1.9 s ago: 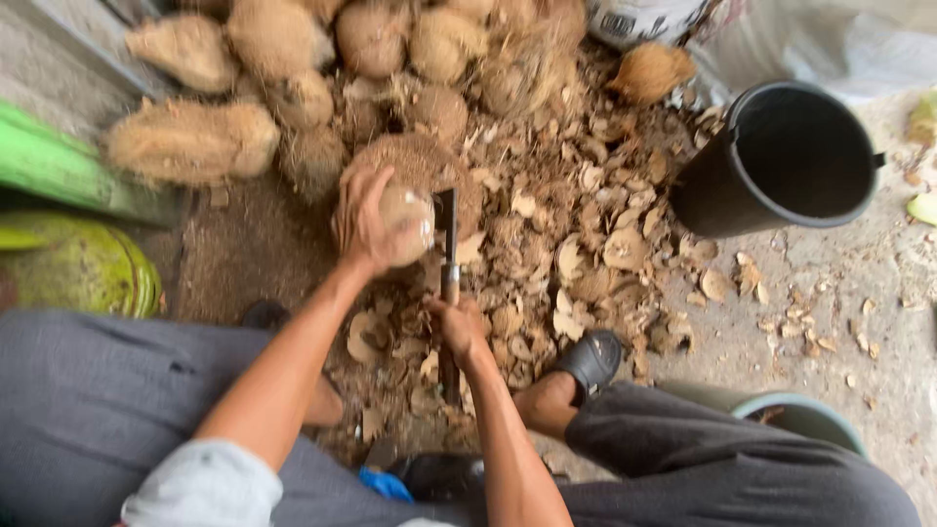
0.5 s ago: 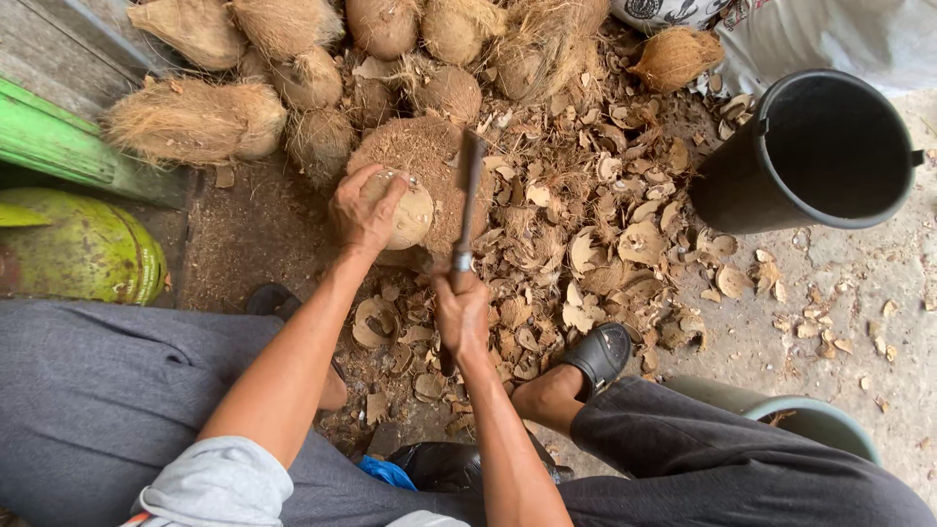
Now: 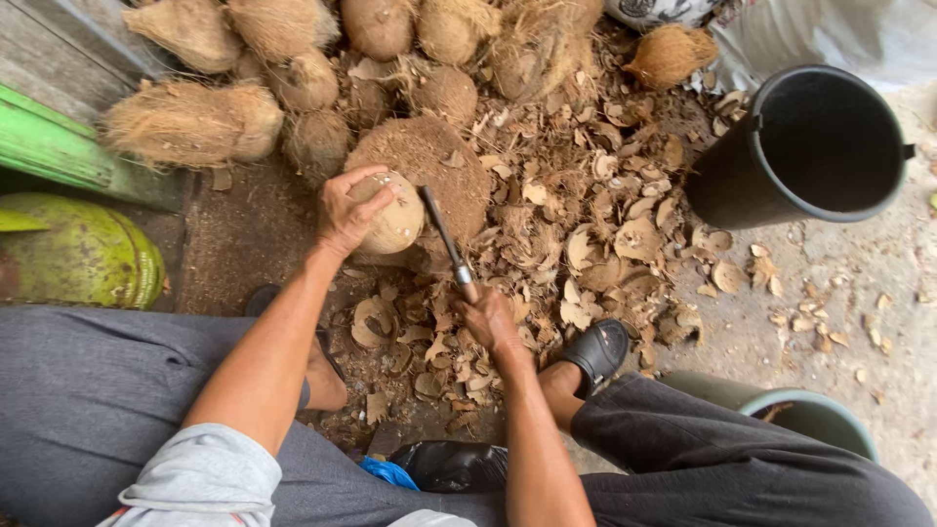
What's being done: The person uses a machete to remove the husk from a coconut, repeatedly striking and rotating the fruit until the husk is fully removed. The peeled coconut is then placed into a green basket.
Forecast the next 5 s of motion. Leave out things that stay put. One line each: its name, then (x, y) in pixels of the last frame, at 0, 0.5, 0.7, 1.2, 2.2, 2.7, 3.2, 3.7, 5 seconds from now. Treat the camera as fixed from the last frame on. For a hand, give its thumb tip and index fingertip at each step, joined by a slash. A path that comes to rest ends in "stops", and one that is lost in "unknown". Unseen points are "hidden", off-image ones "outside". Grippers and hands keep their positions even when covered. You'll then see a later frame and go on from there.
machete with wooden handle: (461, 272) (453, 261) (446, 258) (456, 262) (450, 269) (487, 262) (473, 260) (472, 264) (481, 258)
smooth pale brown coconut: (384, 212) (399, 212) (390, 211) (394, 214) (397, 220) (397, 212) (400, 213) (402, 221) (400, 213)
left hand: (398, 193)/(389, 172) (393, 175)/(389, 182) (392, 175)/(386, 180) (394, 181)/(392, 186) (414, 189)/(376, 184) (408, 179)/(405, 176) (405, 175)/(404, 184) (405, 180)/(404, 195) (419, 197)/(397, 174)
right hand: (455, 302)/(459, 311) (445, 281)/(445, 295) (440, 288)/(446, 304) (447, 289)/(447, 304) (428, 288)/(438, 307) (460, 282)/(472, 305) (450, 279)/(458, 303) (451, 283)/(458, 308) (452, 279)/(459, 299)

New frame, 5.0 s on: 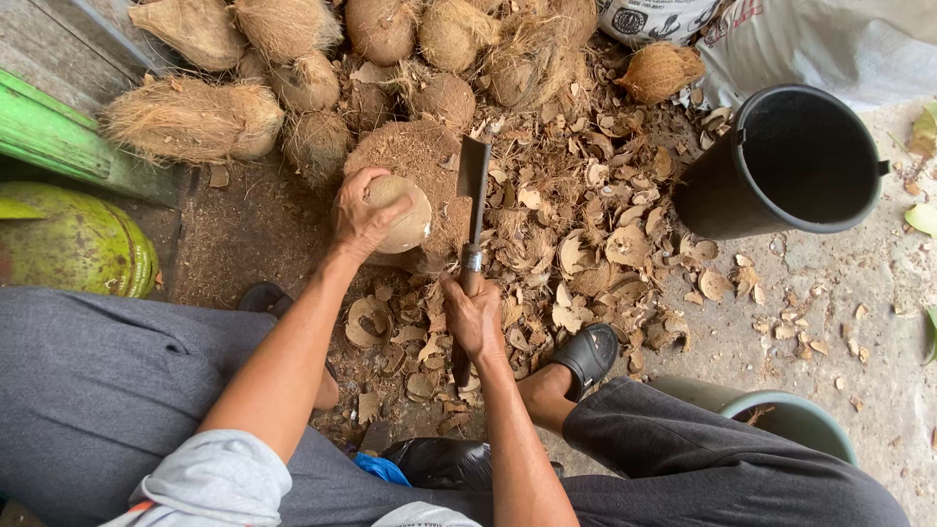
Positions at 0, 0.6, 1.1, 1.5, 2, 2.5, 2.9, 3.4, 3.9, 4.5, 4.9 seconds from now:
machete with wooden handle: (471, 259) (450, 272) (446, 275) (445, 267) (453, 258) (444, 269) (454, 270) (444, 277) (438, 266) (438, 260) (473, 256)
smooth pale brown coconut: (391, 214) (385, 215) (387, 224) (388, 216) (379, 209) (385, 212) (386, 219) (379, 223) (377, 207) (373, 201) (363, 213)
left hand: (410, 198)/(388, 176) (392, 182)/(390, 176) (389, 182)/(380, 183) (392, 183)/(383, 188) (403, 202)/(386, 174) (404, 186)/(393, 176) (393, 193)/(389, 174) (394, 192)/(375, 176) (381, 174)/(380, 170) (381, 176)/(371, 175) (347, 187)/(359, 179)
right hand: (443, 279)/(449, 299) (438, 294)/(441, 301) (433, 286)/(437, 308) (432, 286)/(437, 305) (431, 282)/(447, 306) (432, 288)/(436, 309) (441, 292)/(447, 308) (423, 296)/(436, 312) (429, 284)/(436, 303) (424, 286)/(433, 303) (446, 270)/(451, 283)

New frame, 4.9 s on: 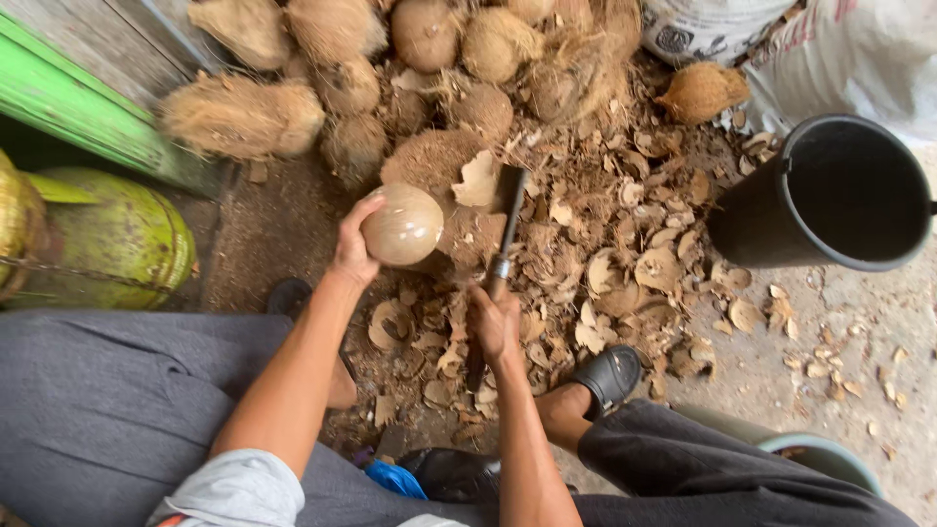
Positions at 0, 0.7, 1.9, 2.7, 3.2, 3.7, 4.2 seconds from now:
machete with wooden handle: (499, 269) (506, 279) (541, 276) (554, 263) (536, 257) (560, 277) (482, 297)
smooth pale brown coconut: (401, 224) (324, 280) outside outside outside hidden hidden
left hand: (382, 194)/(393, 186) (272, 206)/(389, 140) (53, 375)/(68, 367) (29, 464)/outside (293, 445)/(308, 413) outside (172, 44)/(142, 11)
right hand: (472, 281)/(475, 295) (482, 300)/(493, 313) (517, 291)/(526, 306) (522, 272)/(532, 287) (520, 270)/(526, 279) (537, 283)/(543, 292) (463, 313)/(473, 324)

